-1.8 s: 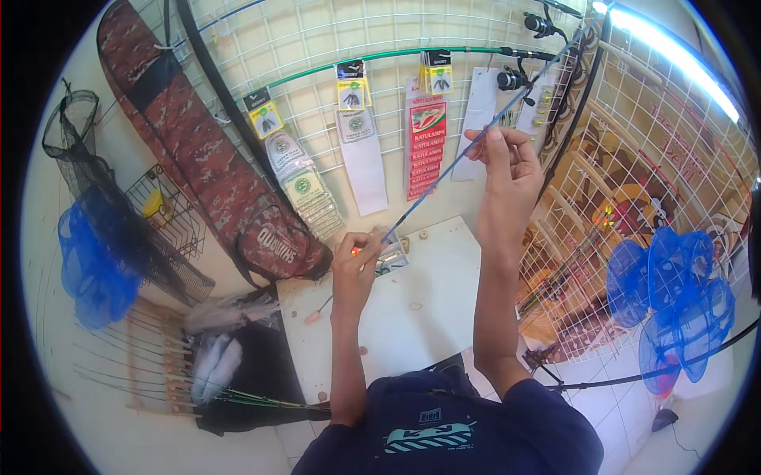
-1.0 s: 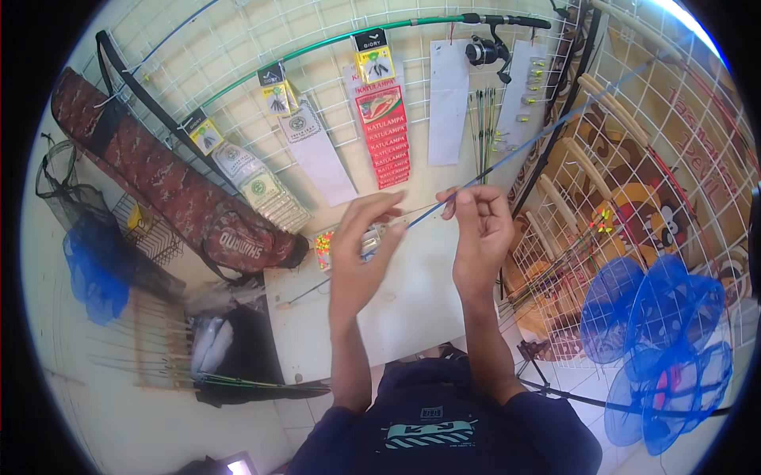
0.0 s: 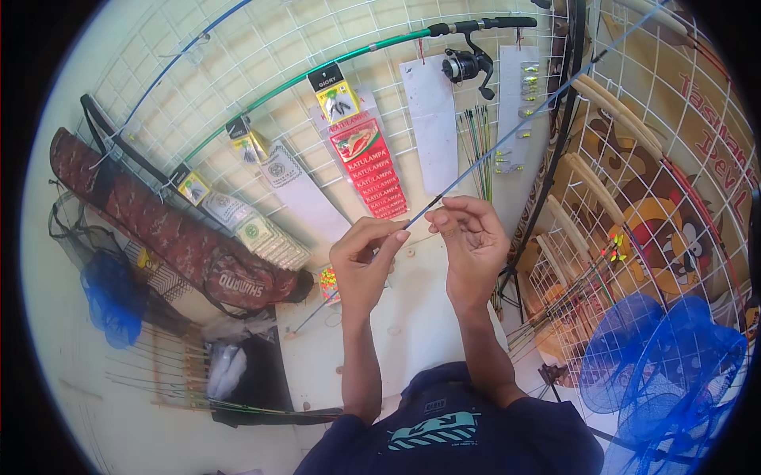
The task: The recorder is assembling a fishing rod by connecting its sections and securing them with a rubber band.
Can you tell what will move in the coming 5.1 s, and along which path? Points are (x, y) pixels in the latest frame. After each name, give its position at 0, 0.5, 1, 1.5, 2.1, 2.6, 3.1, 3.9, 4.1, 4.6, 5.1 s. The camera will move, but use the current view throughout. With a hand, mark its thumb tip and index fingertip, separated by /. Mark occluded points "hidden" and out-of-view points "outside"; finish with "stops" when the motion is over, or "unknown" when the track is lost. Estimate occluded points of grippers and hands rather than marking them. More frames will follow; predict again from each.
thin blue fishing rod with wooden handle: (421, 214) (418, 204) (418, 202) (420, 201) (419, 200) (420, 199) (425, 198) (427, 210) (425, 210) (428, 222) (425, 258)
left hand: (401, 235)/(400, 223) (401, 226)/(399, 212) (401, 223)/(398, 212) (400, 224)/(397, 212) (400, 224)/(397, 213) (403, 223)/(401, 212) (411, 223)/(409, 208) (420, 222)/(417, 209) (414, 227)/(414, 214) (422, 235)/(420, 219) (416, 268)/(406, 243)
right hand: (437, 217)/(445, 200) (438, 203)/(435, 191) (439, 202)/(435, 189) (442, 198)/(437, 183) (442, 200)/(435, 185) (438, 193)/(437, 182) (445, 188)/(444, 183) (469, 185)/(460, 186) (472, 183)/(463, 183) (504, 178)/(494, 179) (516, 195)/(509, 197)

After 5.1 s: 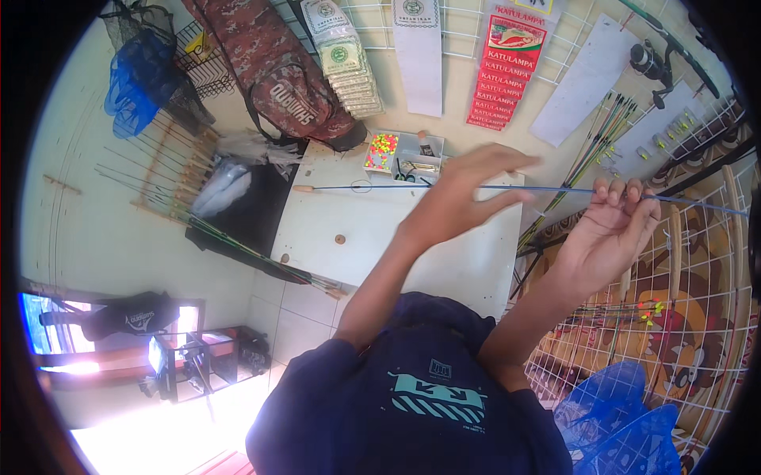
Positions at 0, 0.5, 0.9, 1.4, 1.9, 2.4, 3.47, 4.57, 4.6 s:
thin blue fishing rod with wooden handle: (535, 188) (481, 196) (456, 188) (397, 192) (396, 189) (431, 180) (481, 187) (532, 179) (532, 178)
left hand: (517, 190)/(527, 160) (333, 185)/(340, 186) (321, 181)/(320, 179) (278, 203)/(276, 203) (300, 186)/(280, 178) (423, 187)/(428, 177) (478, 196)/(480, 163) (531, 186)/(526, 181) (532, 185)/(526, 180)
right hand: (654, 205)/(646, 201) (645, 215)/(638, 217) (640, 209)/(629, 208) (520, 180)/(515, 184) (481, 186)/(478, 186) (479, 182)/(474, 180) (554, 189)/(548, 190) (546, 192)/(543, 186) (546, 191)/(543, 185)

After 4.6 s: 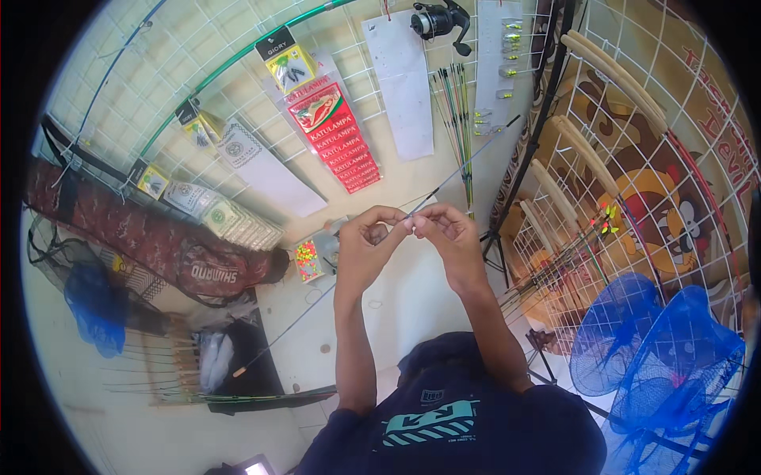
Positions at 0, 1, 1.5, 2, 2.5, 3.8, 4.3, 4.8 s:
right hand: (419, 222)/(416, 217) (432, 200)/(430, 198) (436, 204)/(436, 202) (437, 203)/(436, 196) (432, 203)/(438, 188) (431, 203)/(428, 191) (432, 208)/(428, 195) (433, 211)/(432, 203)

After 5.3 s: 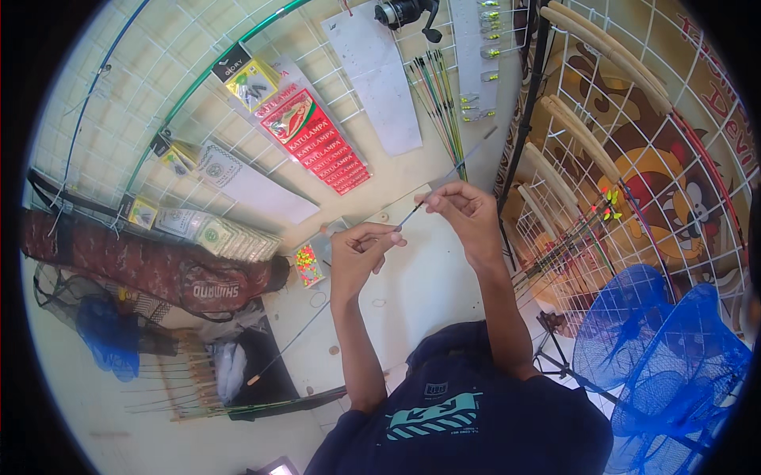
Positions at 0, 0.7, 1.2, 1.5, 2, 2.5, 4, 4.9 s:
thin blue fishing rod with wooden handle: (398, 226) (404, 230) (406, 230) (406, 230) (406, 231) (405, 231) (407, 233) (388, 245)
right hand: (432, 198)/(431, 195) (485, 143)/(493, 128) (492, 138)/(495, 127) (493, 141)/(497, 132) (495, 144)/(502, 131) (493, 151)/(497, 136) (507, 156)/(511, 151) (441, 191)/(441, 184)

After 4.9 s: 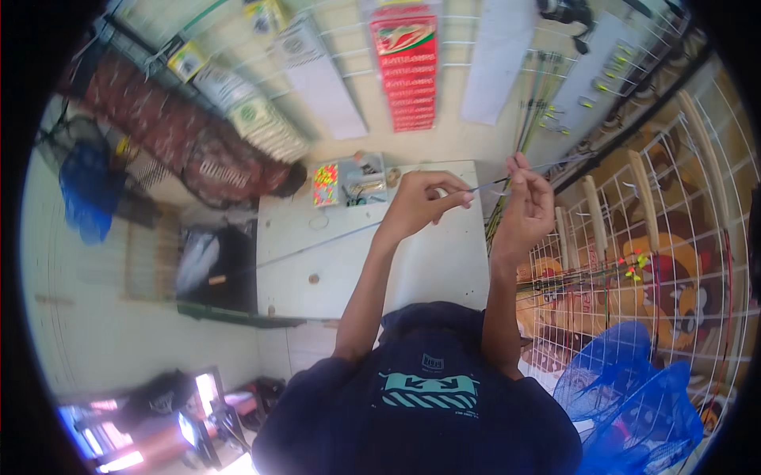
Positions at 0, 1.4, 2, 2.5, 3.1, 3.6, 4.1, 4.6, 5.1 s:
thin blue fishing rod with wooden handle: (440, 199) (380, 229) (391, 227) (391, 225) (377, 205) (382, 201) (386, 221) (388, 246) (391, 245)
small tan spool of line: (314, 279) (304, 274) (326, 285) (351, 288) (409, 271) (342, 279) (306, 278) (295, 279) (295, 279)
left hand: (465, 195)/(465, 193) (318, 271)/(308, 270) (326, 289)/(329, 286) (354, 293)/(355, 286) (411, 272)/(411, 268) (359, 277)/(344, 276) (311, 280)/(296, 274) (262, 267)/(264, 264) (276, 263)/(275, 267)
right hand: (517, 176)/(518, 170) (513, 173)/(516, 169) (514, 173)/(518, 174) (507, 160)/(514, 158) (494, 138)/(497, 138) (488, 136)/(489, 132) (490, 170)/(492, 167) (519, 210)/(521, 208) (476, 231)/(479, 228)

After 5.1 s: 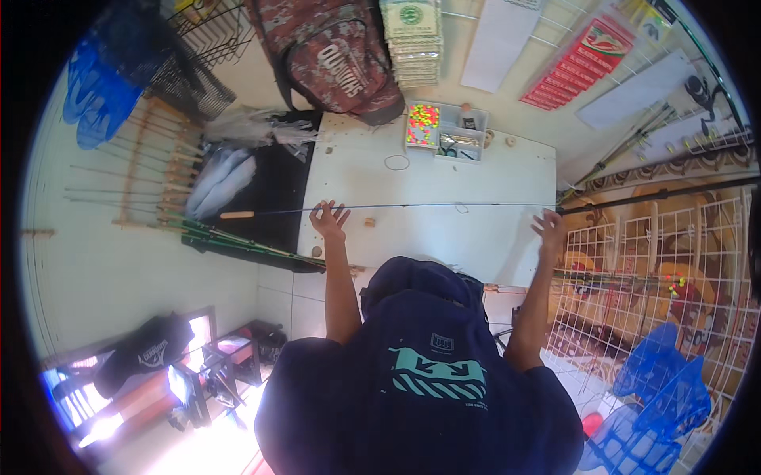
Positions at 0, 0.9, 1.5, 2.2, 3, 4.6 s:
left hand: (324, 201)/(318, 205) (326, 209)/(307, 214) (399, 140)/(399, 136) (392, 138)/(393, 132) (411, 137)/(405, 136) (408, 127)/(408, 125)
right hand: (545, 213)/(546, 210) (519, 224)/(521, 221) (531, 227)/(532, 225) (523, 224)/(524, 220) (530, 223)/(530, 217) (531, 223)/(531, 218)

